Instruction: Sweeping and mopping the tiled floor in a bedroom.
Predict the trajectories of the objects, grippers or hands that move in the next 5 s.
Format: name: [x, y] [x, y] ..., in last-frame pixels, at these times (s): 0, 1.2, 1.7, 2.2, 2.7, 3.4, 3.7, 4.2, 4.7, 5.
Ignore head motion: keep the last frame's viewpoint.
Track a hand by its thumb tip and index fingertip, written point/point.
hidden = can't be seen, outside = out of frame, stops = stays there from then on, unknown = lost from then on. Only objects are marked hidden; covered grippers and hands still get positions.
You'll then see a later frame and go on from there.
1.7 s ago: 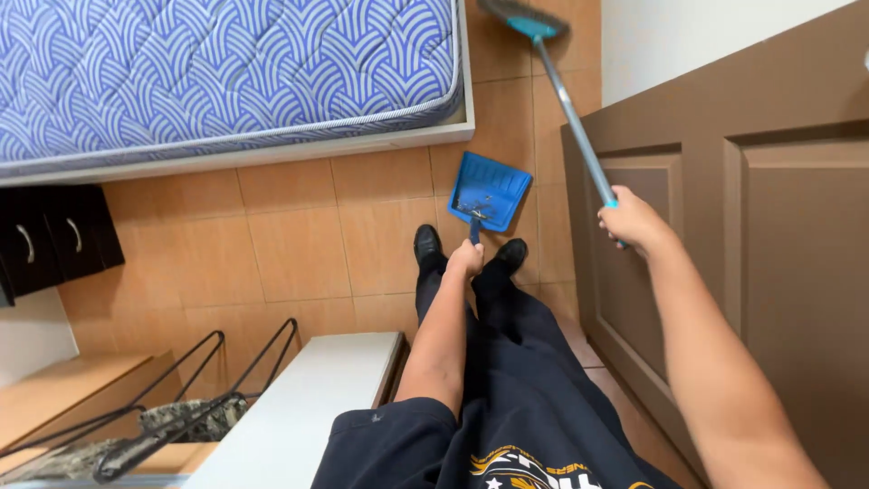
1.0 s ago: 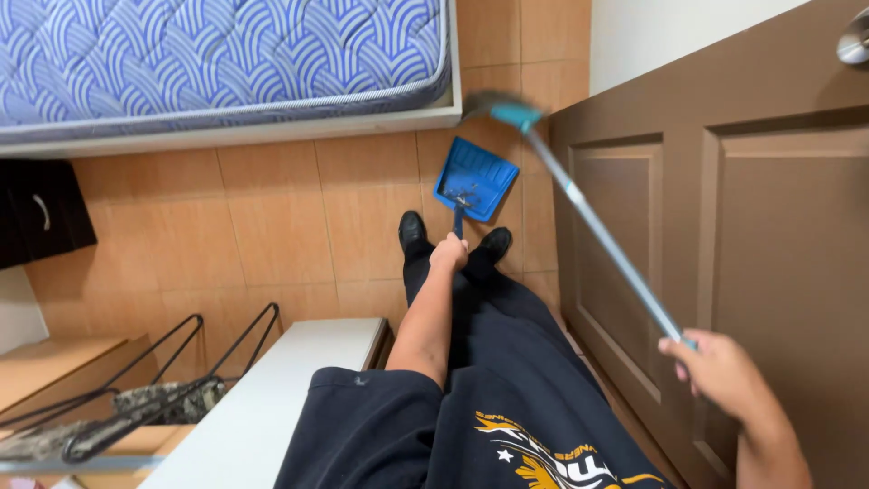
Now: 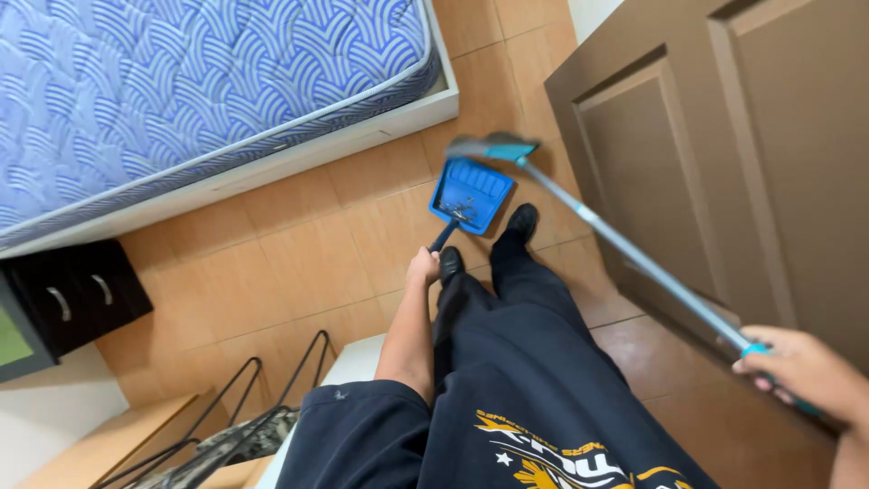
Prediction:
teal and gray broom: [585, 213] [566, 149] [552, 42] [578, 102] [620, 60] [540, 29] outside outside outside outside
blue long-handled dustpan: [471, 196] [478, 185] [489, 136] [496, 132] [516, 102] [495, 62] [489, 43] outside outside outside
left hand: [438, 252]/[430, 254] [445, 236]/[437, 239] [486, 198]/[476, 203] [503, 187]/[500, 193] [514, 163]/[509, 163] [500, 117]/[497, 124] [491, 89]/[491, 98] [489, 26]/[483, 31] outside outside
right hand: [735, 363]/[732, 354] [652, 321]/[636, 304] [570, 158]/[585, 171] [644, 217]/[652, 217] [752, 162]/[752, 172] [582, 129]/[591, 134] [644, 87]/[634, 100] outside outside outside

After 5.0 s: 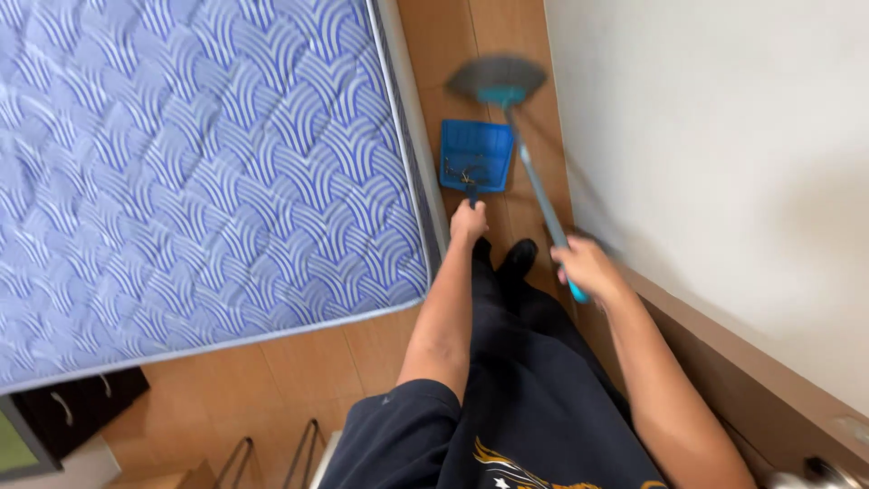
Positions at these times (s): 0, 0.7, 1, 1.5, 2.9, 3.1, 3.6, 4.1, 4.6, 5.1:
teal and gray broom: [524, 153] [534, 17] [545, 10] outside outside outside outside outside outside outside
blue long-handled dustpan: [475, 156] [467, 85] [459, 45] outside outside outside outside outside outside outside
left hand: [480, 204]/[476, 206] [469, 138]/[464, 142] [476, 91]/[473, 101] outside/[467, 8] outside outside outside outside outside outside
right hand: [555, 250]/[557, 258] [560, 139]/[575, 135] [663, 67]/[655, 89] outside outside outside outside outside outside outside

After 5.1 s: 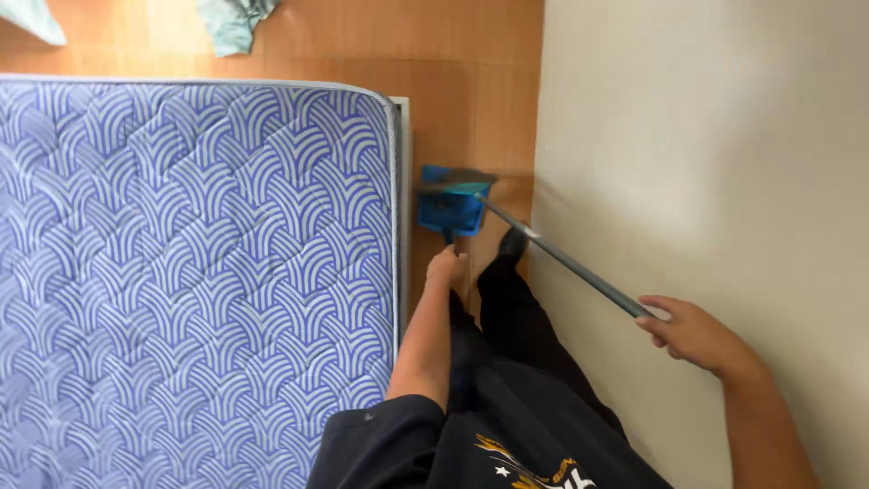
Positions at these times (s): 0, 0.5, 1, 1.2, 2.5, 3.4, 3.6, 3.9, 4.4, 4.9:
teal and gray broom: [528, 232] [562, 217] [543, 373] [563, 424] outside outside outside outside outside outside
blue long-handled dustpan: [451, 205] [467, 245] [467, 306] [481, 364] [440, 457] [457, 469] [462, 469] [458, 464] [447, 466] outside
left hand: [465, 254]/[452, 245] [456, 304]/[442, 291] [463, 336]/[450, 326] [471, 399]/[459, 385] outside outside outside outside outside outside
right hand: [636, 320]/[633, 303] [611, 323]/[620, 303] [638, 479]/[633, 441] outside outside outside outside outside outside outside

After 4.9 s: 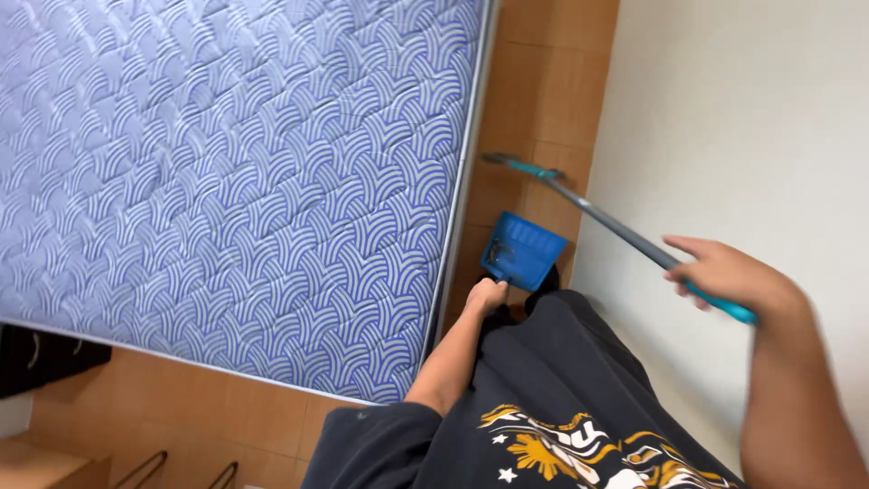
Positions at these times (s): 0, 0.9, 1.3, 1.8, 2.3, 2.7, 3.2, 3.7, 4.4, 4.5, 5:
teal and gray broom: [582, 204] [522, 330] [492, 488] outside outside outside outside outside outside outside outside
blue long-handled dustpan: [523, 251] [502, 325] [494, 406] [483, 457] [464, 488] outside outside outside outside outside outside
left hand: [502, 280]/[492, 288] [527, 415]/[516, 408] [528, 463]/[529, 460] outside/[527, 487] outside outside outside outside outside outside outside
right hand: [671, 273]/[663, 239] [513, 320]/[555, 330] outside outside outside outside outside outside outside outside outside

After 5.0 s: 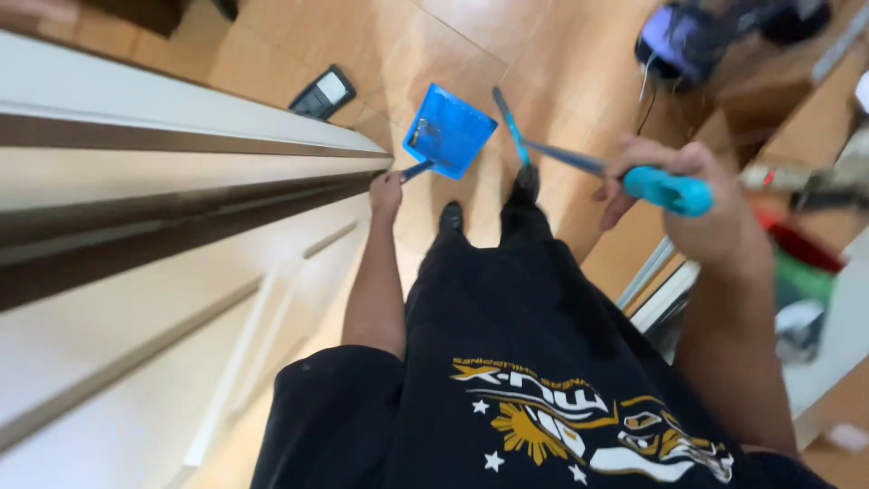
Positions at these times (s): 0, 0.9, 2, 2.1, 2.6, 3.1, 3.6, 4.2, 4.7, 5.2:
teal and gray broom: [550, 151] [477, 43] [377, 61] [371, 60] [352, 94] [365, 103] [376, 95] stops
blue long-handled dustpan: [448, 132] [384, 83] [352, 74] [359, 79] [314, 63] [406, 114] stops
gray flat mop: [323, 94] [323, 94] [323, 94] [323, 94] [323, 94] [323, 94] [294, 102] [274, 112] [298, 32] outside
left hand: [396, 175]/[399, 184] [356, 111]/[352, 119] [343, 108]/[324, 132] [355, 118]/[332, 134] [332, 110]/[315, 110] [295, 10]/[292, 49] [230, 151]/[241, 218] [273, 184]/[286, 248] [199, 152]/[213, 239] [282, 108]/[247, 162]
right hand: [687, 152]/[618, 199] outside [281, 0]/[305, 34] [263, 18]/[280, 34] [251, 80]/[266, 94] [277, 29]/[289, 47] [214, 64]/[198, 68] [183, 76]/[185, 65] outside outside

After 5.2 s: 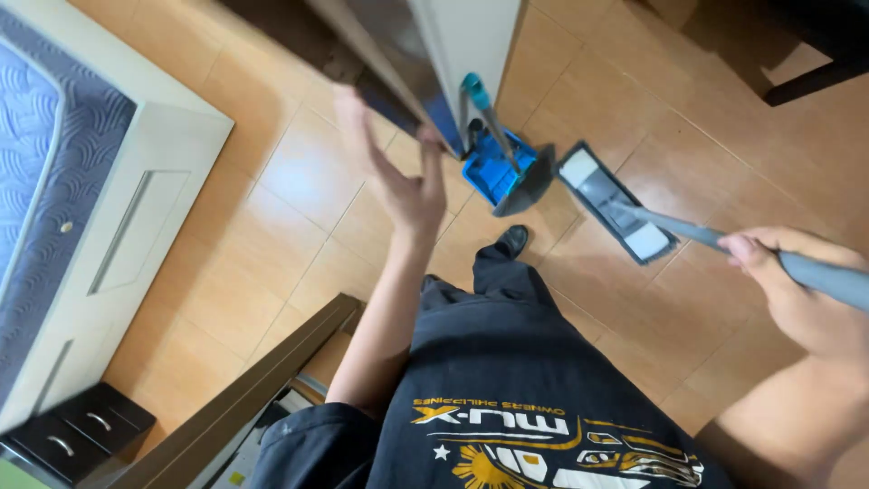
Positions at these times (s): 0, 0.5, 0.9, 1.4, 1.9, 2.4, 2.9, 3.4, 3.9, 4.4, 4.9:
gray flat mop: [642, 215] [359, 379] [234, 366] [56, 366] outside outside outside outside outside outside outside
left hand: [426, 125]/[357, 103] [435, 325]/[454, 347] [379, 311]/[384, 317] [262, 268]/[270, 269] [179, 216]/[191, 216] [78, 256]/[85, 252] [4, 315]/[16, 313] outside outside outside outside
right hand: [739, 240]/[731, 243] [467, 400]/[476, 403] [287, 432]/[291, 410] [101, 440]/[146, 401] outside/[39, 299] outside outside outside outside outside unknown

